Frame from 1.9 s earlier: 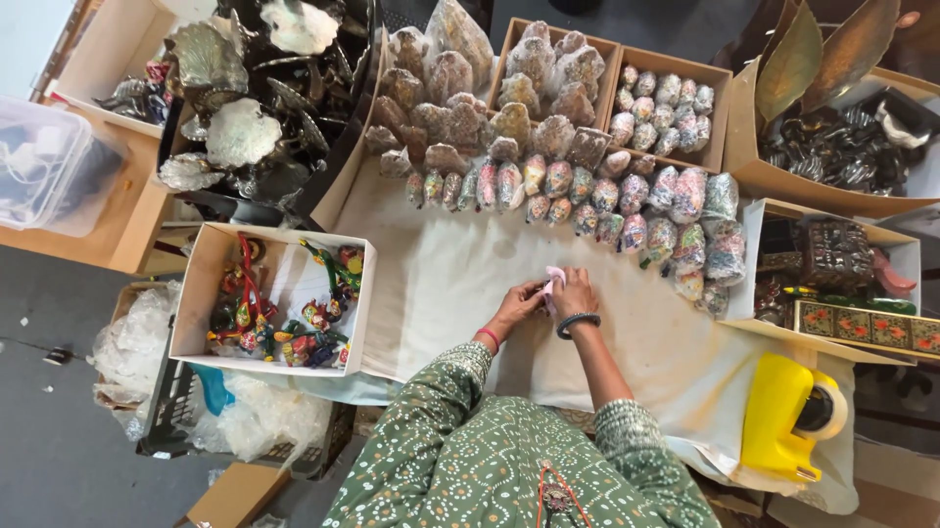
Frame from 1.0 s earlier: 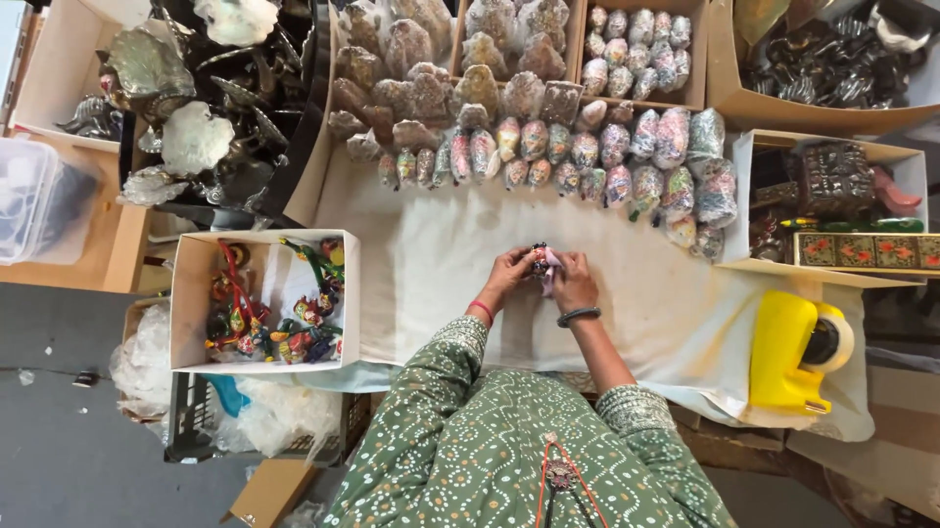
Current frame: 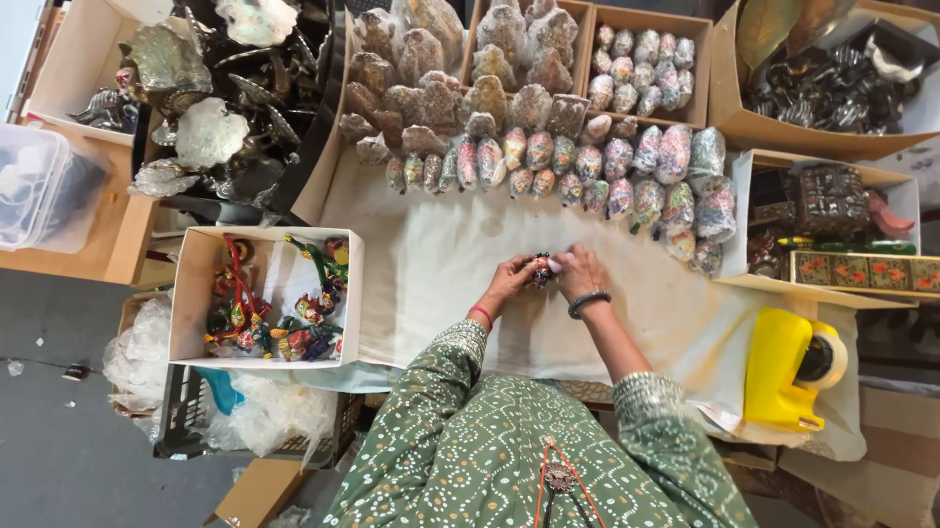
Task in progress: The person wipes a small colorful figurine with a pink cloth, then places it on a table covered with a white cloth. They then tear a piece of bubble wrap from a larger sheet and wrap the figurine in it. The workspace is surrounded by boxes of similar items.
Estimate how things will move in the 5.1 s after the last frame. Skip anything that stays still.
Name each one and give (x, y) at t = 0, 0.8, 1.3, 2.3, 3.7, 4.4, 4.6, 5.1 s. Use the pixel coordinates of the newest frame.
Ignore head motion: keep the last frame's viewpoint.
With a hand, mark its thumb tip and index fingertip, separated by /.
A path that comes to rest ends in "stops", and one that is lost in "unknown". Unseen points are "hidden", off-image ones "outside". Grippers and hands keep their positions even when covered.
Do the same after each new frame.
small colorful figurine: (542, 270) (537, 268) (538, 267) (530, 260) (538, 243) stops
left hand: (537, 261)/(541, 256) (535, 261)/(541, 255) (539, 257)/(540, 255) (546, 263)/(540, 247) (523, 236)/(536, 236) (541, 249)/(541, 237) (540, 249)/(539, 241) (523, 239)/(535, 241)
right hand: (563, 268)/(554, 260) (545, 256)/(539, 250) (547, 284)/(557, 258) (547, 273)/(544, 254) (578, 253)/(581, 242) (573, 249)/(583, 231) (550, 259)/(553, 234) (550, 259)/(552, 245)

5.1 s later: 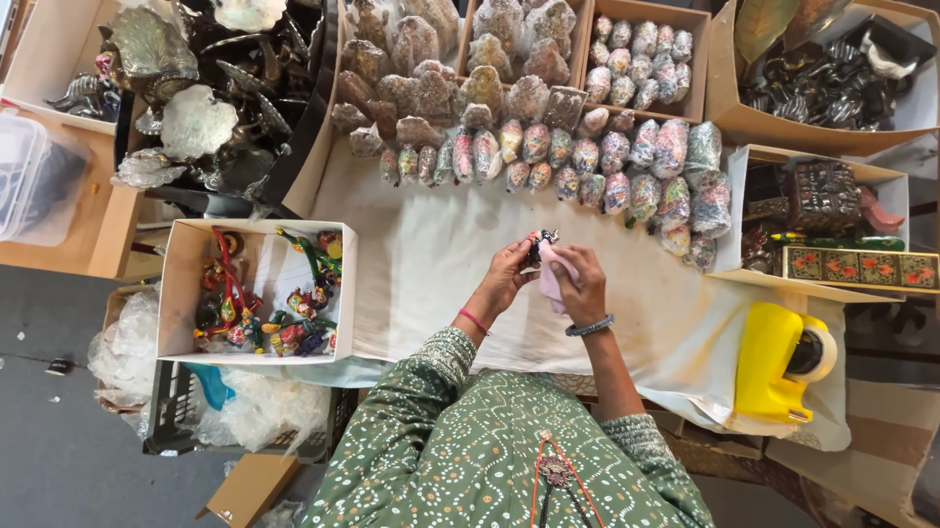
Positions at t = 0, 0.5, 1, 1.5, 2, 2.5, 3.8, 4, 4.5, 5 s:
small colorful figurine: (540, 246) (544, 248) (542, 243) (537, 246) (542, 247) (540, 245) (528, 248) (532, 256) (512, 252) (523, 253)
pink cloth: (554, 274) (572, 273) (565, 278) (553, 267) (564, 266) (574, 278) (550, 284) (557, 274) (537, 289) (534, 286)
left hand: (525, 241)/(537, 243) (529, 244)/(545, 240) (537, 248)/(534, 237) (539, 252)/(536, 239) (531, 247)/(529, 245) (539, 256)/(535, 231) (517, 238)/(527, 238) (523, 244)/(533, 249) (501, 239)/(520, 245) (511, 244)/(524, 246)
right hand: (554, 262)/(556, 249) (575, 260)/(580, 246) (572, 267)/(578, 248) (554, 276)/(547, 256) (562, 273)/(565, 261) (575, 265)/(582, 255) (552, 281)/(556, 266) (561, 266)/(565, 251) (538, 283)/(534, 268) (532, 266)/(535, 258)

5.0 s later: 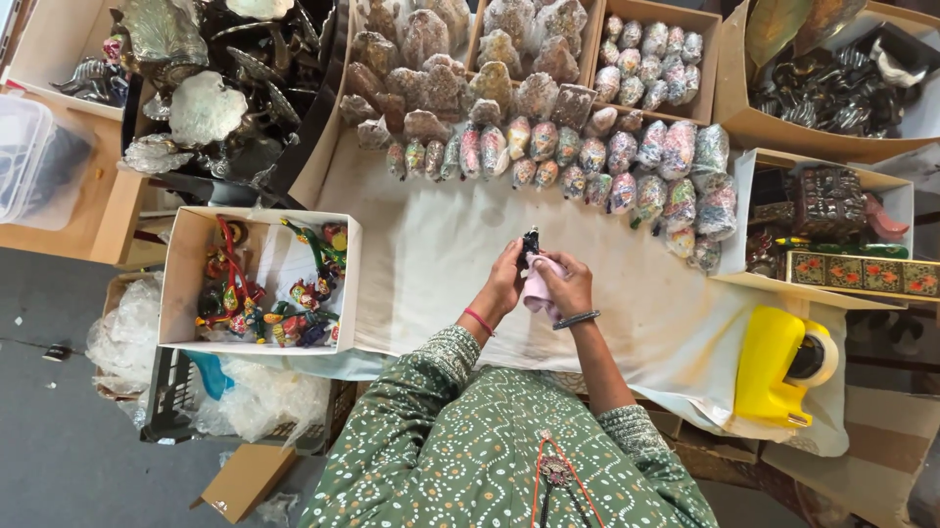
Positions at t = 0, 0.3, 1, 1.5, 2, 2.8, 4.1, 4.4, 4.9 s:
pink cloth: (539, 283) (544, 284) (559, 274) (555, 272) (569, 274) (534, 282) (558, 272) (565, 281) (590, 298)
left hand: (517, 240)/(529, 243) (521, 239)/(530, 241) (537, 247)/(547, 239) (537, 238)/(562, 243) (554, 252)/(558, 263) (510, 239)/(531, 247) (551, 271)/(549, 250) (541, 254)/(532, 240) (538, 249)/(524, 233)
right hand: (538, 262)/(541, 254) (542, 265)/(554, 260) (565, 257)/(569, 247) (560, 258)/(568, 242) (577, 250)/(585, 243) (543, 285)/(533, 270) (544, 281)/(550, 248) (567, 285)/(570, 259) (594, 288)/(611, 275)

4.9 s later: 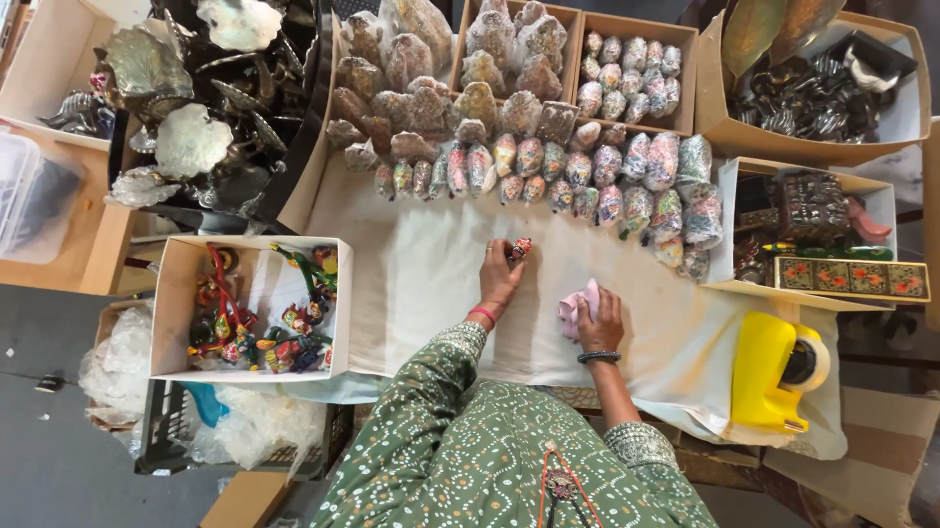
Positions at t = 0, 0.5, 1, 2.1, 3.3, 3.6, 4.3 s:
pink cloth: (577, 307) (538, 258) (535, 261) (654, 328) (625, 293) (623, 278) (625, 280)
left hand: (524, 261)/(509, 245) (517, 259)/(510, 248) (511, 262)/(508, 251) (482, 341)/(480, 330) (209, 404)/(202, 399) (297, 392)/(275, 400) (251, 400)/(239, 406)
right hand: (581, 297)/(597, 283) (539, 261)/(539, 240) (527, 239)/(522, 233) (636, 301)/(642, 282) (619, 292)/(624, 277) (622, 282)/(626, 266) (621, 278)/(627, 265)

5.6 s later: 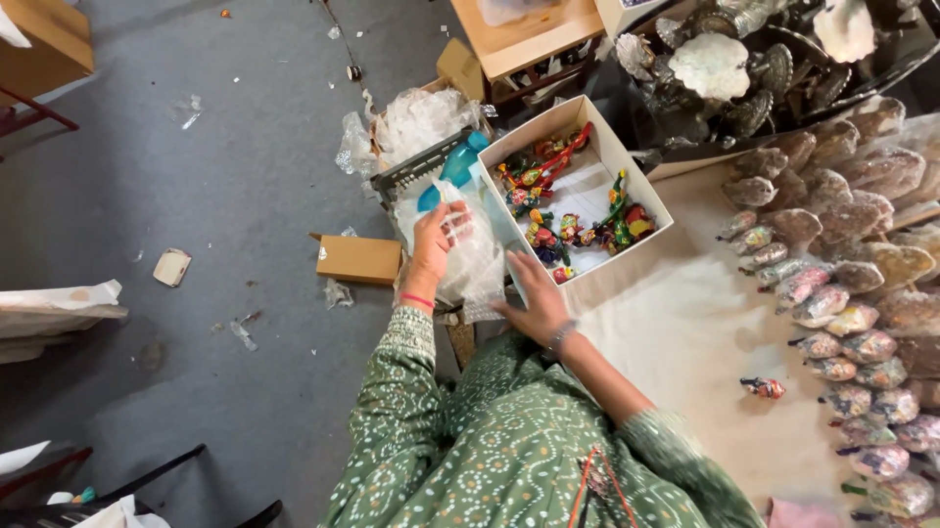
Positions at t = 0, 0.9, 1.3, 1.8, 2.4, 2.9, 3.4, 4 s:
long bubble wrap sheet: (467, 249) (509, 251) (532, 257) (732, 262) (662, 277) (649, 276) (515, 295) (476, 283)
left hand: (441, 204)/(458, 208) (420, 196)/(413, 182) (519, 297)/(483, 256) (447, 261)/(444, 249) (488, 316)/(492, 282) (465, 253)/(473, 255) (502, 313)/(510, 294) (497, 317)/(490, 300)
right hand: (493, 303)/(510, 252) (576, 256)/(575, 252) (594, 258)/(591, 248) (850, 316)/(848, 310) (747, 351)/(745, 354) (737, 361)/(726, 360) (539, 373)/(528, 352) (573, 369)/(569, 362)

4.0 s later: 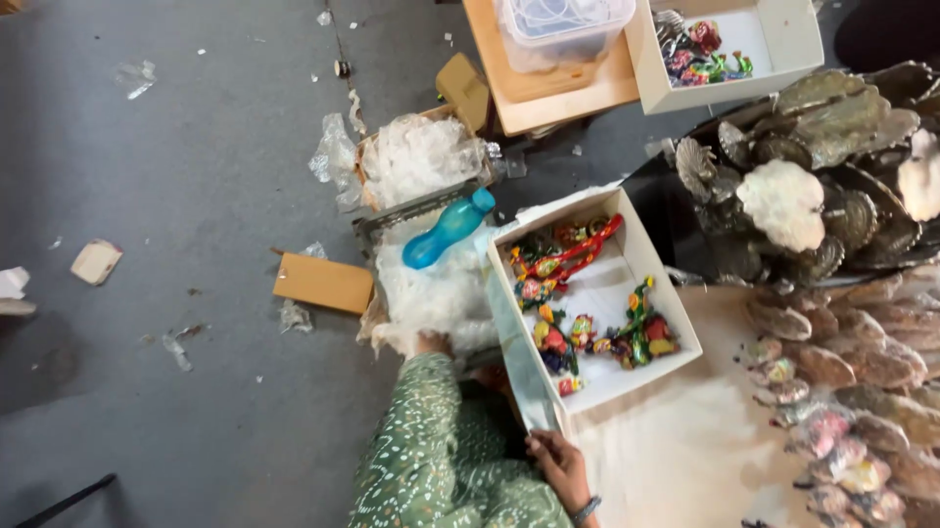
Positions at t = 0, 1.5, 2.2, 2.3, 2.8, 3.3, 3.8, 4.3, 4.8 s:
clear bubble wrap piece: hidden (444, 285) (500, 235) (567, 290) (689, 450) (660, 476) (637, 470) (627, 464) (648, 482)
left hand: (456, 356)/(450, 335) (418, 283)/(423, 266) (406, 243)/(442, 232) (461, 281)/(500, 270) (668, 460)/(683, 420) (635, 431)/(640, 402) (584, 414)/(604, 387) (646, 471)/(668, 459) (618, 495)/(664, 440)
right hand: (533, 444)/(529, 433) (533, 408)/(529, 401) (571, 406)/(576, 386) (608, 404)/(631, 364) (691, 477)/(686, 460) outside outside outside outside

